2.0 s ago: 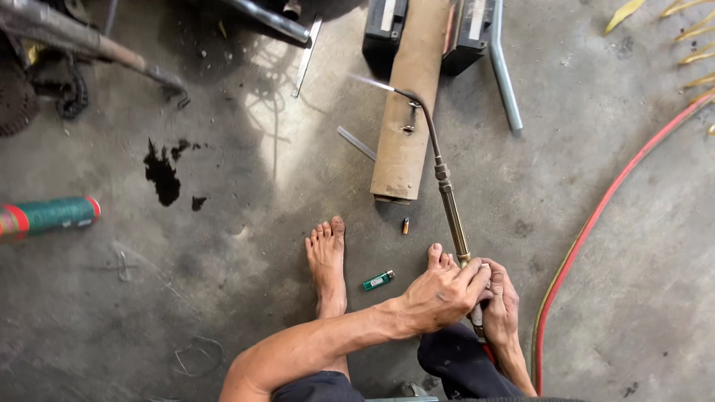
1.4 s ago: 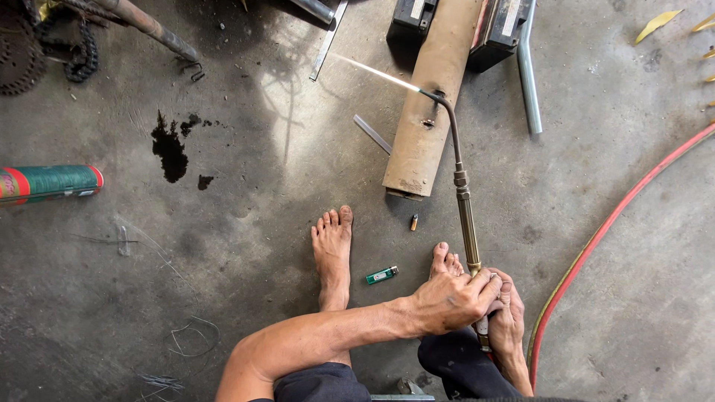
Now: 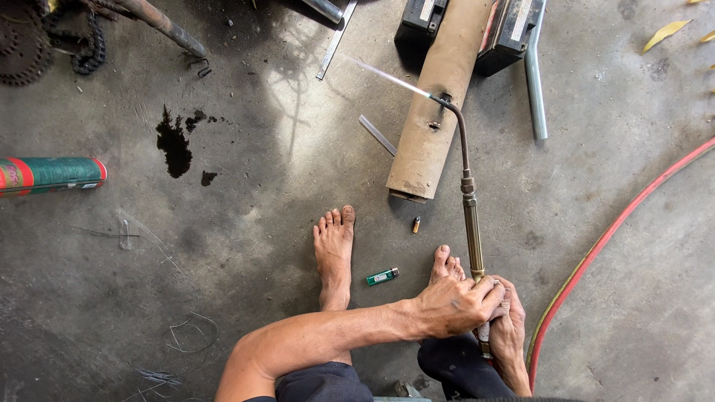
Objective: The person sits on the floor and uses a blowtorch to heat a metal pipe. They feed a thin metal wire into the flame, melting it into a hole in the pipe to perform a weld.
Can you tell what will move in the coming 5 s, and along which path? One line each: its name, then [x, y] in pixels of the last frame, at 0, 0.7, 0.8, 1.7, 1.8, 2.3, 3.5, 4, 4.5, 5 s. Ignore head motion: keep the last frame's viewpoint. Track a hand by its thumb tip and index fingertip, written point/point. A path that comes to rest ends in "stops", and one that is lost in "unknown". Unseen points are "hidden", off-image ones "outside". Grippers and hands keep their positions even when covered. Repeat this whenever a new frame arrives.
brass gas welding torch: [470, 212] hidden hidden [502, 230] [490, 225] [501, 227] [471, 218] [471, 217] [472, 233] [488, 239]
thin metal filler wire: [194, 332] [194, 332] [194, 332] [284, 232] [281, 217] [336, 163] hidden hidden hidden [353, 186]
left hand: [503, 304]/[491, 290] [253, 292]/[241, 276] [203, 343]/[195, 333] [265, 258]/[269, 252] [264, 241]/[268, 237] [329, 175]/[336, 165] [320, 187]/[325, 178] [304, 195]/[311, 180] [305, 191]/[308, 183] [342, 187]/[354, 172]
right hand: [504, 291]/[488, 279] [316, 224]/[324, 213] [320, 229]/[330, 218] [451, 270]/[451, 268] [441, 270]/[446, 258] [510, 297]/[509, 275] [325, 221]/[333, 216] [326, 225]/[334, 215] [525, 316]/[526, 302] [535, 324]/[534, 311]

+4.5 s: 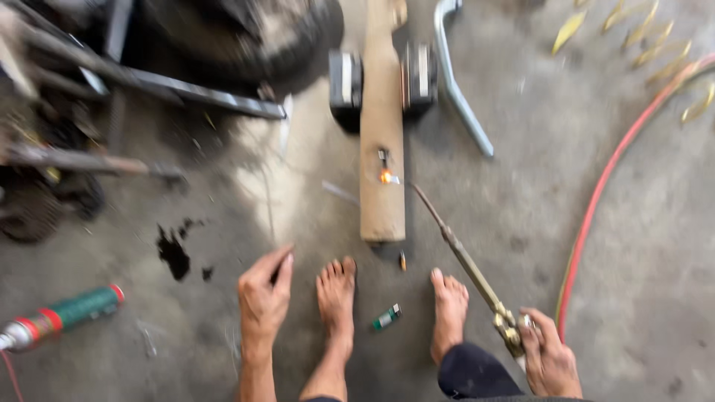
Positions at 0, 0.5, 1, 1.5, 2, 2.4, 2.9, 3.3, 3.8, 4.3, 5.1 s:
brass gas welding torch: [463, 259] [478, 262] [478, 260] stops
left hand: [293, 260]/[295, 252] [325, 249]/[332, 234] [335, 250]/[339, 239] [334, 254]/[337, 244] [356, 251]/[354, 256] [339, 250]/[345, 233] stops

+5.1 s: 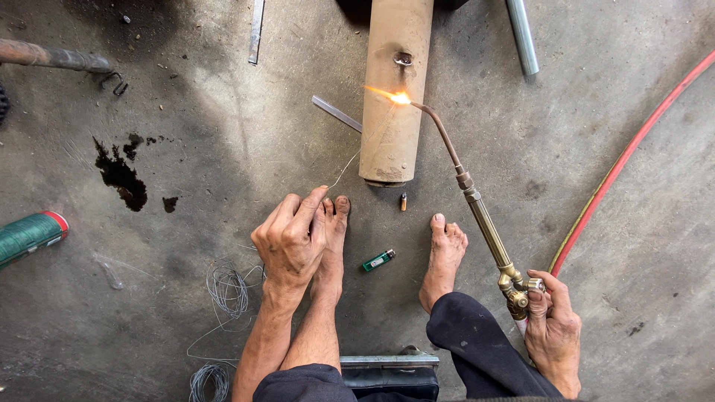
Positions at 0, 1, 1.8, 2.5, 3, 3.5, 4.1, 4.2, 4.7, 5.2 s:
brass gas welding torch: [475, 202] [474, 202] [473, 202] [473, 201] [472, 202] [472, 202] [480, 207] [482, 206] [502, 206] [492, 208]
thin metal filler wire: [336, 181] [339, 180] [341, 180] [342, 179] [334, 179] [334, 180] [327, 184] [320, 185] [300, 194] [307, 194]
left hand: [318, 204]/[324, 186] [318, 205]/[326, 187] [322, 202]/[329, 185] [322, 200]/[330, 185] [311, 205]/[321, 186] [312, 208]/[320, 189] [308, 209]/[314, 191] [301, 211]/[306, 194] [277, 221]/[284, 207] [290, 218]/[295, 203]
right hand: [533, 290]/[532, 275] [534, 290]/[532, 275] [533, 290]/[532, 275] [533, 290]/[531, 275] [533, 289]/[531, 275] [533, 289]/[531, 275] [539, 291]/[528, 280] [542, 292]/[528, 281] [549, 296]/[530, 282] [547, 295]/[539, 281]

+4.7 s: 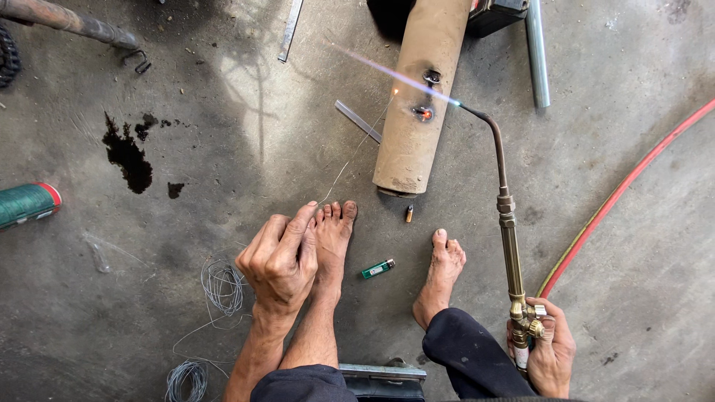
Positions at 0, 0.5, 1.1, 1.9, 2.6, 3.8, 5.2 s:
brass gas welding torch: [508, 227] [498, 229] [487, 222] [485, 222] stops
thin metal filler wire: [330, 192] [336, 193] [363, 184] stops
left hand: [303, 217]/[313, 203] [315, 215]/[323, 200] [339, 205]/[351, 189] stops
right hand: [549, 317]/[529, 302] [544, 317]/[537, 303] [538, 312]/[536, 298] [534, 308]/[532, 296] stops

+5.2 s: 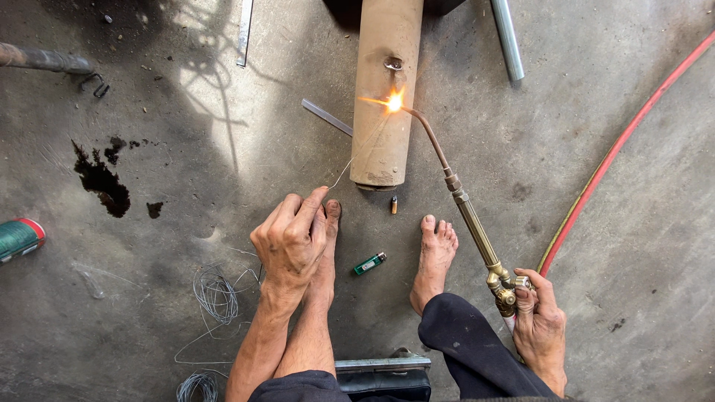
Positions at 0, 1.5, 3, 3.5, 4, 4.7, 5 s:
brass gas welding torch: [464, 204] [461, 204] [482, 207] [479, 207] [477, 206] [486, 204] [465, 208]
thin metal filler wire: [336, 181] [338, 178] [315, 183] [316, 182] [328, 176] [290, 181] [320, 181]
left hand: [314, 205]/[324, 188] [315, 203]/[326, 183] [295, 214]/[299, 194] [295, 214]/[300, 194] [306, 202]/[315, 181] [268, 210]/[280, 192] [296, 210]/[306, 191]

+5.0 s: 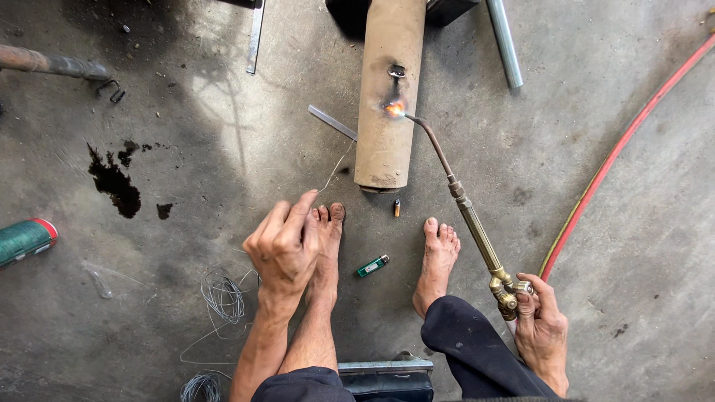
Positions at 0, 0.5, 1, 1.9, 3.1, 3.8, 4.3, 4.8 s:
brass gas welding torch: [467, 211] [467, 207] [466, 208] [464, 208] [466, 207] [468, 205] [459, 202] [479, 200]
thin metal filler wire: [327, 183] [345, 181] [344, 181] [346, 180] [300, 205] stops
white cigarette: hidden hidden hidden hidden hidden hidden [358, 354] [162, 264]
left hand: [304, 211]/[314, 192] [327, 204]/[333, 186] [329, 203]/[333, 187] [330, 201]/[334, 187] [331, 225]/[335, 203] [344, 224]/[332, 204] [336, 219]/[331, 211] [187, 258]/[182, 260]
right hand: [522, 293]/[522, 279] [521, 290]/[523, 276] [519, 289]/[521, 275] [518, 289]/[521, 275] [519, 290]/[522, 274] [521, 289]/[525, 272] [522, 281]/[521, 268] [525, 276]/[525, 266]

